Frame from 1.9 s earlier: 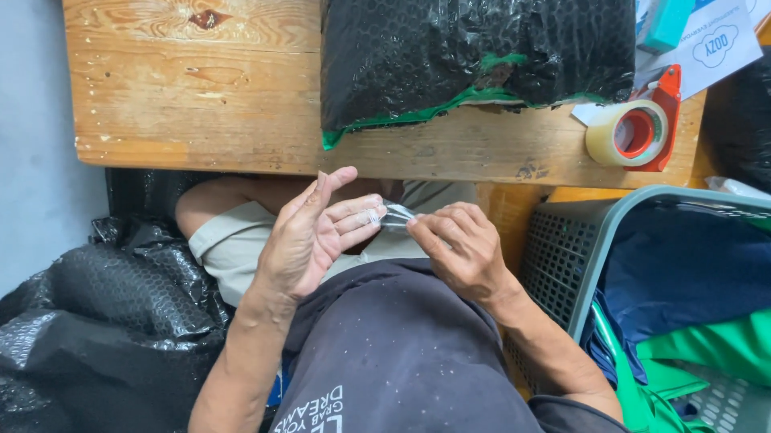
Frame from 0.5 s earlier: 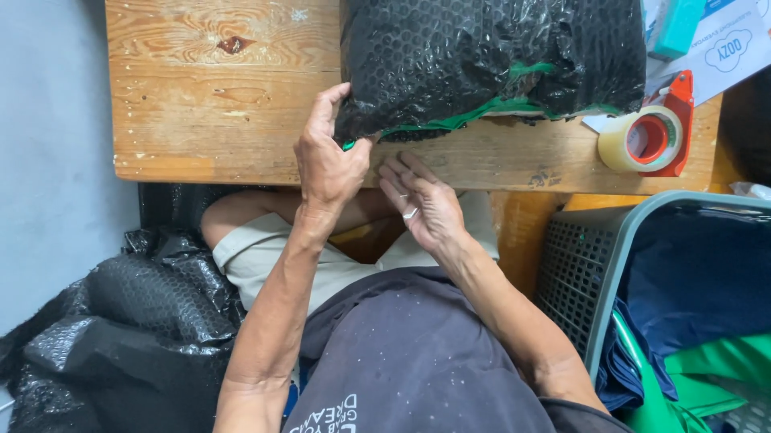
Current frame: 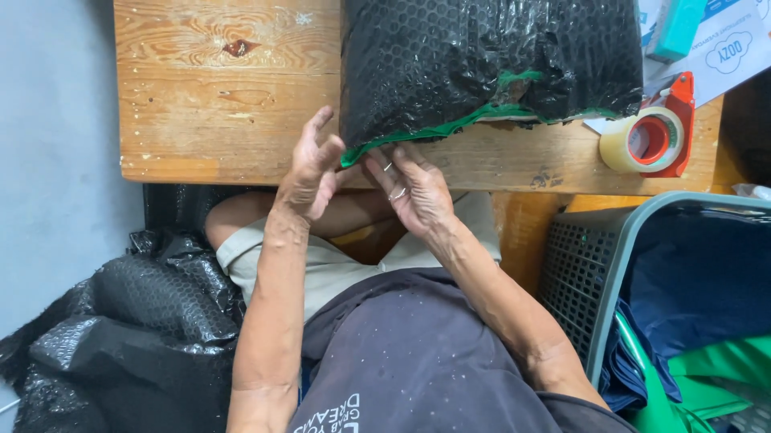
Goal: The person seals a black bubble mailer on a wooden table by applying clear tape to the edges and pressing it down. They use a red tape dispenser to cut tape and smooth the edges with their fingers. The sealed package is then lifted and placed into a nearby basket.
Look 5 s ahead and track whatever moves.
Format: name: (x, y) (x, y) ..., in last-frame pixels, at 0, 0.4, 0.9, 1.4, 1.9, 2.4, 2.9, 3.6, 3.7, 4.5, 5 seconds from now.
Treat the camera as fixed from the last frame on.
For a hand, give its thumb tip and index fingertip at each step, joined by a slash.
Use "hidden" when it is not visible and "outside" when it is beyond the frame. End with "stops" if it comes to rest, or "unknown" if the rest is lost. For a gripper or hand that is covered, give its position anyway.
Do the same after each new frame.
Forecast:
black bubble mailer package: (492, 54) (486, 52) (481, 55) (481, 49) (471, 45) (464, 38) (459, 39) (465, 42) (464, 41) (460, 42) (463, 32)
strip of clear tape: (396, 189) (392, 176) (390, 184) (385, 181) (385, 179) (375, 143) (378, 146) (383, 149) (382, 148) (376, 134) hidden
left hand: (342, 140)/(331, 107) (366, 113)/(370, 113) (361, 114)/(364, 110) (360, 114)/(347, 88) (370, 142)/(382, 134) (390, 158)/(372, 129) (376, 154)/(373, 130) (381, 138)/(369, 132) (376, 137)/(368, 132) (381, 144)/(369, 137) (373, 134)/(349, 135)
right hand: (395, 152)/(394, 141) (401, 162)/(401, 160) (406, 189)/(403, 177) (407, 184)/(393, 180) (402, 176)/(392, 173) (385, 140)/(383, 137) (389, 145)/(386, 142) (390, 160)/(389, 157) (388, 159)/(386, 156) (372, 125)/(382, 121) (374, 106)/(392, 72)

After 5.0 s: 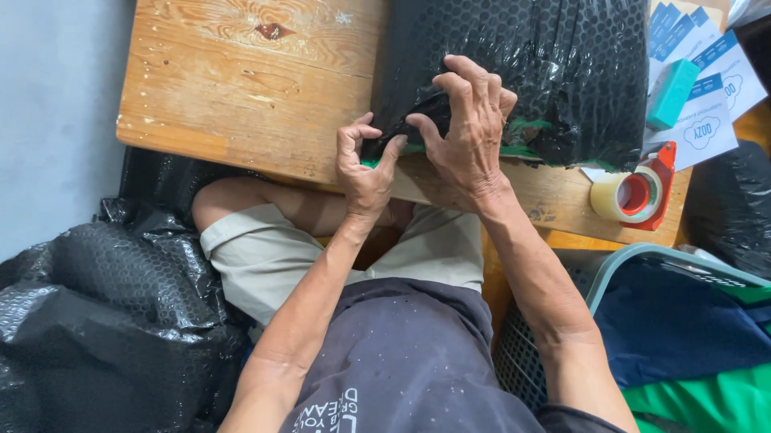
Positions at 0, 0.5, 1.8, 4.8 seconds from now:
black bubble mailer package: (514, 63) (516, 67) (516, 74) (514, 79)
left hand: (400, 139)/(377, 136) (396, 124)/(375, 126) (389, 137)/(375, 125) (403, 110)/(400, 89)
right hand: (409, 112)/(437, 84) (401, 107)/(429, 84) (434, 120)/(424, 86) unknown

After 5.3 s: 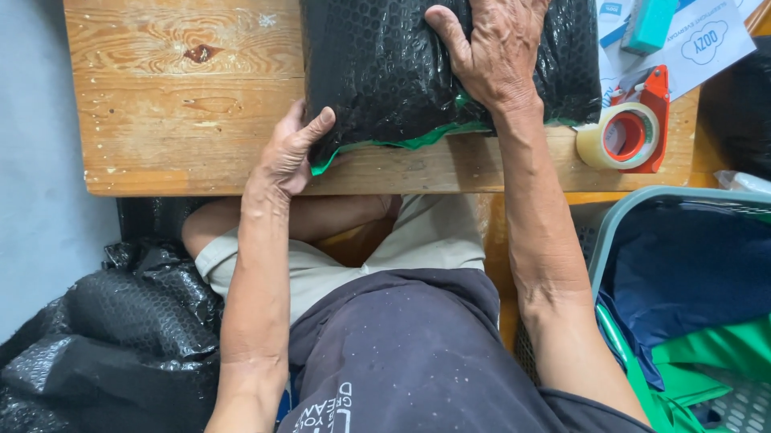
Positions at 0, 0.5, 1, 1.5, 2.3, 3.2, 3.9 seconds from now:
black bubble mailer package: (451, 51) (452, 46) (445, 30) (437, 43) (439, 46) stops
left hand: (331, 112)/(318, 91) (335, 120)/(334, 116) (345, 115)/(333, 106) (350, 136)/(334, 124) (348, 161)/(326, 113) (366, 149)/(313, 102) (368, 128)/(327, 119)

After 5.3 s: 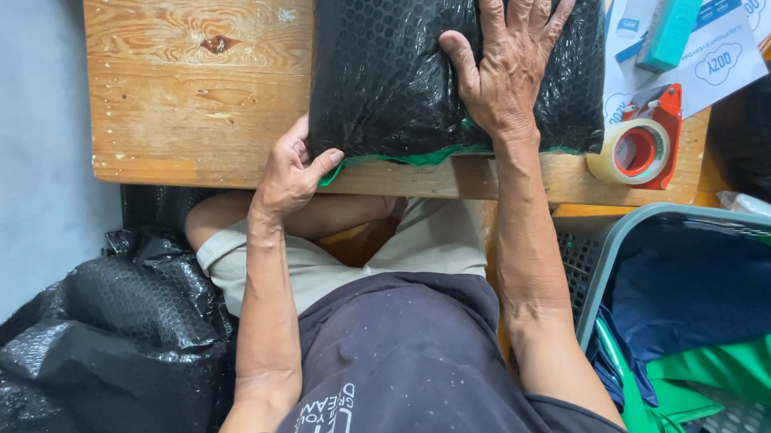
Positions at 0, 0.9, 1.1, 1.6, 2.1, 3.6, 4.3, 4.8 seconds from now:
black bubble mailer package: (458, 58) (460, 56) (458, 55) (458, 57) (459, 57) (458, 48) (459, 52) (407, 55)
left hand: (345, 153)/(331, 105) (370, 160)/(312, 127) (350, 161)/(320, 131) (371, 155)/(323, 143) (349, 164)/(321, 142) (329, 101)/(339, 101) (332, 102)/(351, 105) (256, 121)/(278, 131)
right hand: (443, 37)/outside (446, 33)/outside (445, 32)/outside (441, 37)/outside (445, 35)/outside (441, 29)/outside (439, 29)/outside (490, 85)/(573, 11)

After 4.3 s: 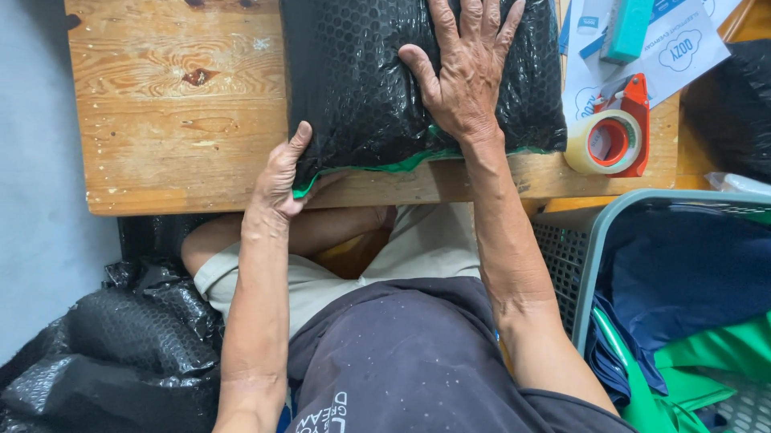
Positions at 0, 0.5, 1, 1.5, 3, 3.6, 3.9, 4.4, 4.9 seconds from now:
black bubble mailer package: (422, 66) (375, 73) (325, 44) (334, 52) (317, 65) (335, 61) (323, 57) (319, 69) (321, 77)
left hand: (306, 124)/(327, 125) (236, 148)/(260, 155) (197, 119)/(110, 65) (198, 94)/(131, 50) (275, 41)/outside outside outside (150, 19)/(54, 14) (161, 55)/(145, 48)
right hand: (399, 47)/outside (452, 95)/(520, 20) (394, 135)/(436, 52) (437, 46)/outside (348, 47)/outside outside outside outside (499, 9)/(506, 23)

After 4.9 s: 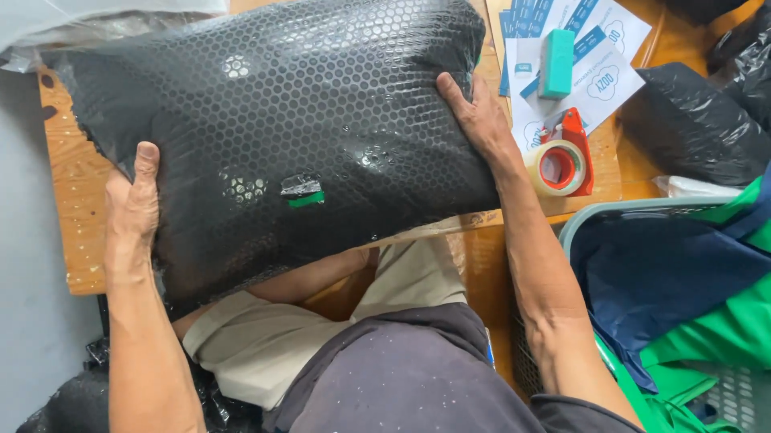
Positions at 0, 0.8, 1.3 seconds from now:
black bubble mailer package: (295, 142) (302, 216) (412, 208)
left hand: (145, 142)/(127, 131) (97, 270)/(105, 286) (100, 230)/(124, 213)
right hand: (445, 76)/(454, 79) (479, 243)/(496, 204) (608, 328)/(617, 280)

